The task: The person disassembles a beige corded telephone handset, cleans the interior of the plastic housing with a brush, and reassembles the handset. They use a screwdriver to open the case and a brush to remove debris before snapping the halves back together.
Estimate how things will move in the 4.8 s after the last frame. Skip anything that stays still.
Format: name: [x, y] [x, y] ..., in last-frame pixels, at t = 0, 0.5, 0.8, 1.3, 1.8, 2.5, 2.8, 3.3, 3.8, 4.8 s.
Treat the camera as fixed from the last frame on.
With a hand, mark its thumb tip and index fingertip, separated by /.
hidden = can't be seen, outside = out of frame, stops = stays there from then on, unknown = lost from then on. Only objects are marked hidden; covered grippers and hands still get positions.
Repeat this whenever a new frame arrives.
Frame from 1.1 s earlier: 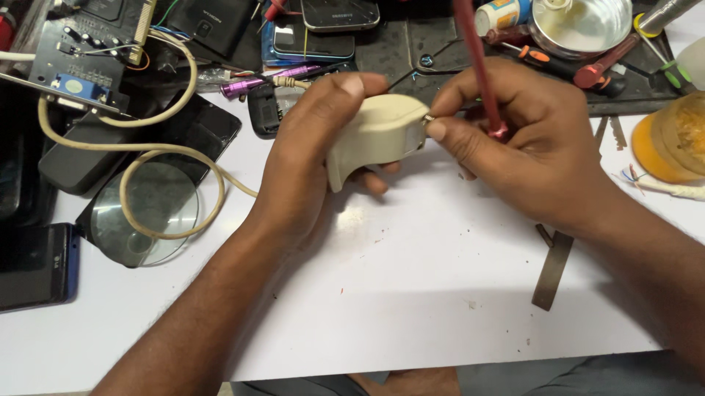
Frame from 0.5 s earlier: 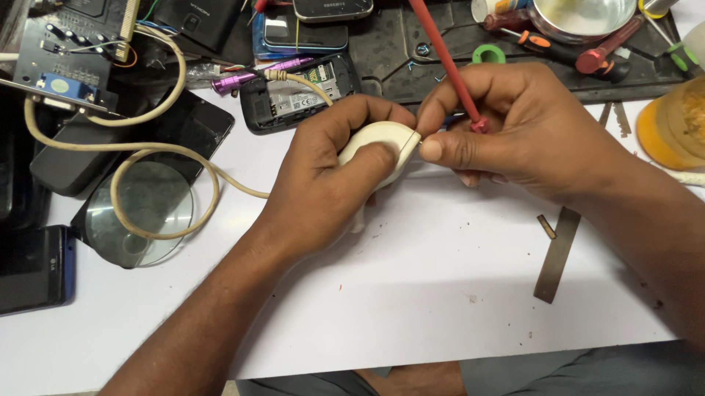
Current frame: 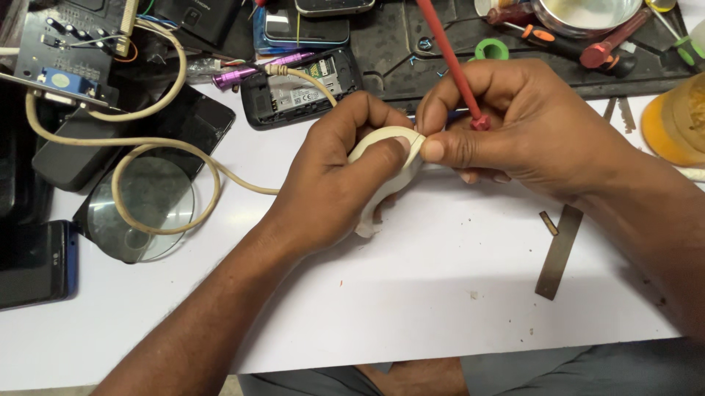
beige corded handset: [388, 167] [393, 170] [392, 162] [388, 172] [387, 173] [380, 182] [328, 131] [266, 101] [257, 98] [257, 76]
long red screwdriver: [459, 79] [475, 74] [480, 77] [485, 75] [471, 75] [456, 82] [426, 77] [405, 80] [409, 78] [424, 101]
small metal screw: [424, 137] [425, 128] [419, 121] [422, 124] [420, 130] hidden hidden hidden hidden hidden
left hand: [400, 150]/[402, 139] [396, 132]/[405, 127] [391, 117]/[403, 117] [390, 122]/[408, 121] [391, 131]/[402, 123] [411, 139]/[399, 131] [326, 82]/[340, 74] [252, 49]/[282, 47] [240, 48]/[275, 35] [290, 79]/[284, 49]
right hand: [429, 151]/[431, 139] [433, 137]/[431, 118] [431, 133]/[431, 114] [439, 130]/[430, 116] [434, 137]/[434, 124] [417, 138]/[422, 130] [444, 125]/[446, 83] [446, 99]/[438, 77] [459, 93]/[448, 75] [476, 125]/[478, 102]

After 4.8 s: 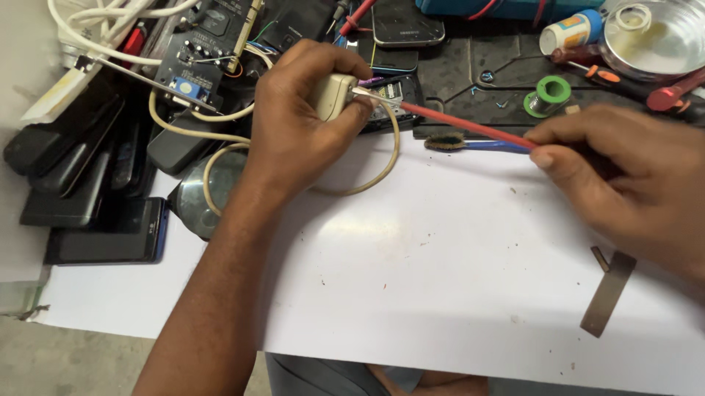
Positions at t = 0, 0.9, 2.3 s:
beige corded handset: [335, 97] [324, 105] [356, 129]
long red screwdriver: [485, 131] [479, 165] [468, 192]
left hand: [363, 101]/[362, 76] [351, 103]/[354, 83] [371, 138]/[383, 114]
right hand: [536, 157]/[540, 136] [523, 181]/[522, 192] [511, 231]/[485, 190]

